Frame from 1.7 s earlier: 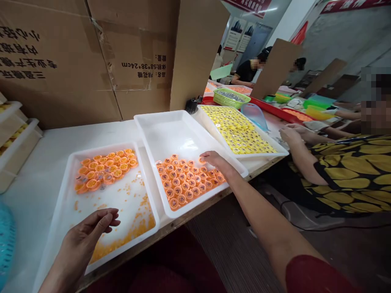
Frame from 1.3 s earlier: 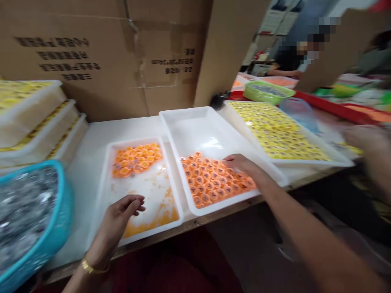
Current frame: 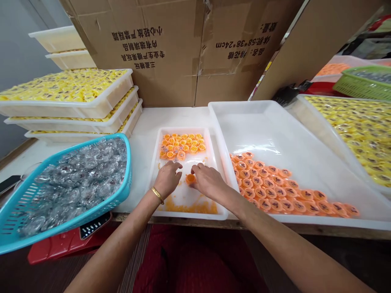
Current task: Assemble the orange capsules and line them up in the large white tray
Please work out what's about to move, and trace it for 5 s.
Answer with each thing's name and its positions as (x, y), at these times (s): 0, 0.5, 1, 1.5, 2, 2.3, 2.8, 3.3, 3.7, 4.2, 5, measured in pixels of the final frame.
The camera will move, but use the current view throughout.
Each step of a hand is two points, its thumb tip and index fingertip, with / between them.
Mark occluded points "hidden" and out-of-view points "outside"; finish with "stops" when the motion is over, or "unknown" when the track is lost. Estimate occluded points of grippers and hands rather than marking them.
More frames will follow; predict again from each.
small clear capsule lid: hidden hidden hidden hidden hidden hidden hidden (185, 172) (190, 179) (192, 182) (191, 178)
left hand: (179, 173)/(182, 169) (192, 176)/(191, 174) (187, 179)/(190, 180) (191, 182)/(187, 182) (191, 186)/(188, 183) (190, 186)/(191, 187) (176, 164)/(178, 163) (183, 170)/(183, 174) (189, 178)/(186, 181) stops
right hand: (192, 182)/(193, 173) (190, 182)/(191, 171) (188, 181)/(190, 180) (191, 185)/(194, 182) (195, 185)/(196, 181) (194, 187)/(195, 185) (194, 182)/(194, 172) (195, 181)/(197, 177) (193, 183)/(193, 177) stops

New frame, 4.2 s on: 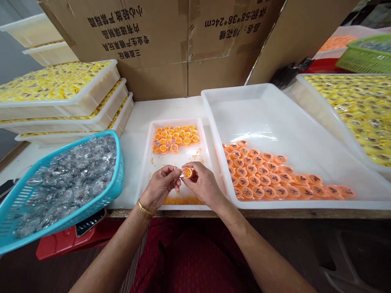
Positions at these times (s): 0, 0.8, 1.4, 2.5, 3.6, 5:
small clear capsule lid: (181, 174) (180, 171) (185, 167) hidden hidden hidden
left hand: (180, 170)/(179, 173) (180, 171)/(177, 174) (186, 168)/(181, 172) (192, 178)/(190, 177) (172, 169)/(175, 167) (167, 182)/(167, 182)
right hand: (184, 175)/(183, 169) (186, 174)/(184, 167) (187, 174)/(184, 165) (193, 173)/(191, 171) (227, 133)/(223, 130) (185, 176)/(187, 173)

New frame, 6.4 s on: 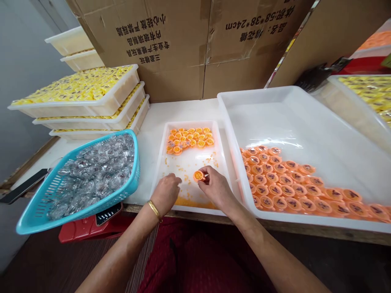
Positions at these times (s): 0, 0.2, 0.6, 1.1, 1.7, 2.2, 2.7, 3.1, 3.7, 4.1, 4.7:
small clear capsule lid: hidden hidden hidden (187, 173) (191, 174) (192, 175) (197, 176) (195, 177) (197, 176) (197, 175) hidden
left hand: (177, 182)/(181, 184) (170, 177)/(172, 177) (170, 178)/(173, 177) (191, 177)/(188, 171) (194, 177)/(188, 172) (191, 178)/(192, 177) (198, 176)/(197, 172) (201, 177)/(193, 174) (199, 176)/(197, 173) (203, 174)/(198, 173) (202, 173)/(195, 170)
right hand: (201, 180)/(199, 175) (201, 180)/(198, 174) (200, 179)/(198, 173) (199, 180)/(196, 175) (196, 179)/(196, 171) (195, 180)/(196, 172) (195, 184)/(191, 177) (195, 185)/(190, 177) (196, 181)/(193, 175) (197, 181)/(193, 175) (199, 175)/(194, 170)

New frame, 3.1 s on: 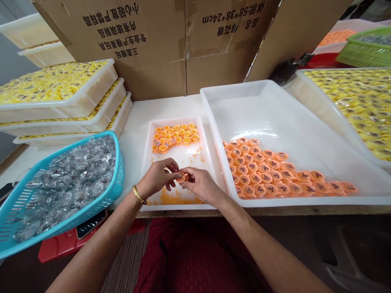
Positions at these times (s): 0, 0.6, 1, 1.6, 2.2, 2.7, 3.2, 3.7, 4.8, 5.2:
orange capsule: (181, 177) (181, 174) (182, 174) (183, 174) (189, 175) (229, 135) hidden hidden hidden hidden
orange capsule: hidden hidden hidden hidden hidden hidden hidden (185, 139) (183, 168) (180, 174)
left hand: (185, 174)/(179, 172) (183, 173)/(181, 171) (187, 171)/(183, 170) (187, 170)/(180, 167) (185, 176)/(183, 171) (180, 179)/(181, 179) (175, 173)/(176, 173) (168, 150)/(168, 146) (168, 172)/(167, 167) (164, 172)/(165, 166)
right hand: (181, 183)/(176, 176) (182, 179)/(178, 173) (183, 178)/(179, 173) (183, 173)/(179, 167) (194, 168)/(190, 159) (227, 136)/(226, 134) (216, 129)/(211, 126) (188, 141)/(186, 139) (186, 172)/(182, 161) (182, 176)/(181, 170)

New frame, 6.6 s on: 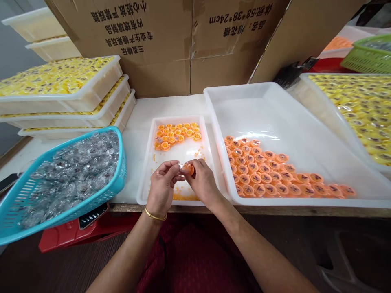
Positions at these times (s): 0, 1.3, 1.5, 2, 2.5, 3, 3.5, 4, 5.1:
orange capsule: (188, 169) (190, 161) (190, 161) (190, 161) (191, 162) (224, 131) (223, 134) hidden hidden
small clear capsule lid: (181, 166) (190, 161) (190, 160) hidden hidden hidden hidden hidden hidden
left hand: (179, 165)/(176, 164) (188, 160)/(183, 160) (189, 160)/(184, 160) (188, 159)/(184, 160) (191, 163)/(190, 167) (184, 166)/(185, 166) (186, 172)/(185, 174) (173, 164)/(176, 164) (177, 163)/(176, 159)
right hand: (188, 171)/(186, 165) (188, 165)/(188, 157) (190, 166)/(189, 156) (189, 165)/(188, 159) (193, 161)/(193, 155) (223, 132)/(219, 131) (221, 131)/(222, 131) (205, 127)/(202, 127) (191, 171)/(190, 166)

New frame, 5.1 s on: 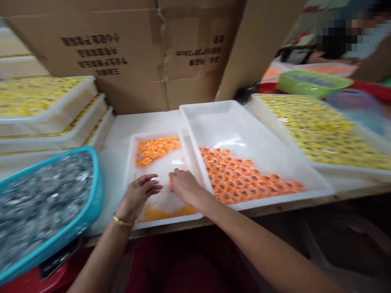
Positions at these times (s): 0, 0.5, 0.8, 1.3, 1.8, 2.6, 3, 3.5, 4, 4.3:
orange capsule: (172, 184) (164, 190) (163, 191) (164, 187) (167, 183) (164, 181) (165, 181) (165, 180) (170, 181) (168, 182)
small clear capsule lid: hidden (147, 189) (145, 187) (152, 187) (161, 186) (161, 183) (164, 180) hidden hidden hidden
left hand: (157, 180)/(156, 176) (144, 187)/(144, 184) (142, 186)/(142, 184) (148, 186)/(148, 182) (160, 187)/(158, 180) (161, 183)/(160, 179) (166, 179)/(164, 177) (167, 179)/(163, 179) (173, 183)/(172, 181) (172, 184)/(171, 181)
right hand: (172, 186)/(171, 181) (167, 194)/(162, 185) (163, 193)/(165, 189) (163, 189)/(163, 185) (168, 188)/(164, 179) (166, 185)/(165, 176) (166, 184)/(164, 177) (163, 186)/(163, 177) (170, 179)/(170, 174) (171, 179)/(171, 172)

